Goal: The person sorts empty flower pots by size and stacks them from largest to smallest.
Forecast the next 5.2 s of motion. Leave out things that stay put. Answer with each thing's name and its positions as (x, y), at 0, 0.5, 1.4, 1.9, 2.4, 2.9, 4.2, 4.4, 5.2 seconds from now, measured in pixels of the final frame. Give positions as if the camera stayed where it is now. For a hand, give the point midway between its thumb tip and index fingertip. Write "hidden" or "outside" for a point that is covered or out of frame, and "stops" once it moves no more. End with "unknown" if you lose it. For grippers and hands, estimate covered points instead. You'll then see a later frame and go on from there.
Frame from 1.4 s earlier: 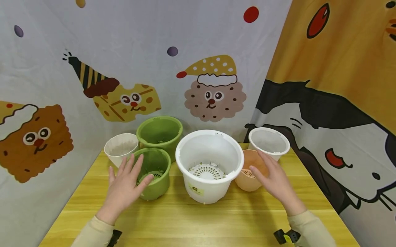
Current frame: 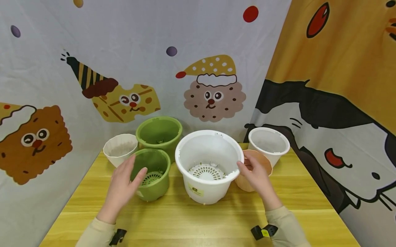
left hand: (140, 162) (139, 160) (143, 157) (142, 154) (140, 146) (137, 137) (135, 132) stops

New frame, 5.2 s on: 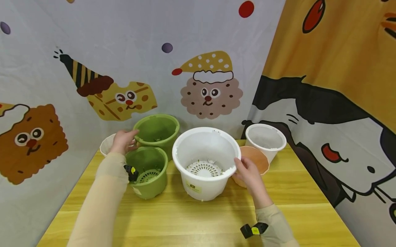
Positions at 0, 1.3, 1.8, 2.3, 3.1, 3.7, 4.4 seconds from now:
left hand: (133, 131) (138, 138) (138, 138) (136, 139) stops

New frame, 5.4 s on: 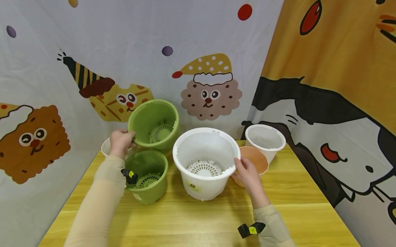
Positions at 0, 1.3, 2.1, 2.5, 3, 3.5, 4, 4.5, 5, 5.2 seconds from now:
larger green flower pot: (155, 126) (156, 105) (176, 110) (188, 121) (195, 132) (200, 138) (202, 144) (203, 147) (205, 149) (205, 150)
left hand: (131, 133) (128, 117) (144, 115) (157, 118) (167, 124) (173, 128) (176, 133) (177, 136) (180, 138) (181, 138)

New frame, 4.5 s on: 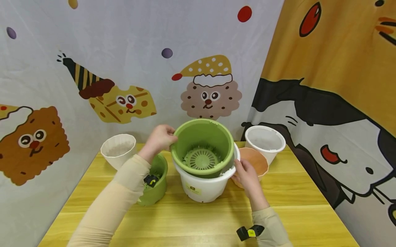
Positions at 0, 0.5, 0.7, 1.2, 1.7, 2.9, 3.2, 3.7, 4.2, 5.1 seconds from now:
left hand: (177, 137) (180, 139) (181, 139) (182, 140) (183, 140) (182, 136) (181, 136) (178, 139) (174, 146) (161, 161)

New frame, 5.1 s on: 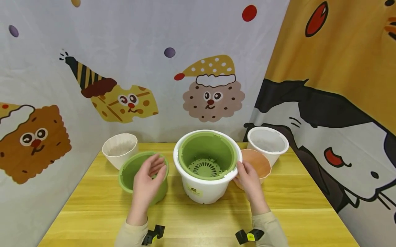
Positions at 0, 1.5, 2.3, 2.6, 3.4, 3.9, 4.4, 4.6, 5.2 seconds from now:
left hand: (163, 162) (124, 167) (114, 172) (114, 175) (119, 177) (125, 179) (125, 181) stops

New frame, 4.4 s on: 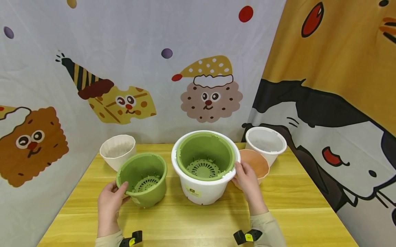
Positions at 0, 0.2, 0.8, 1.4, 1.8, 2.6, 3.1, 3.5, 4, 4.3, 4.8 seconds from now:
smaller green flower pot: (142, 180) (143, 180) (142, 181) (141, 181) (140, 181) (138, 182) (136, 182) (133, 182) (129, 180) (126, 176) (124, 175)
left hand: (122, 183) (123, 183) (121, 185) (118, 187) (117, 188) (113, 192) (110, 195) (108, 196) (103, 194) (100, 191) (98, 189)

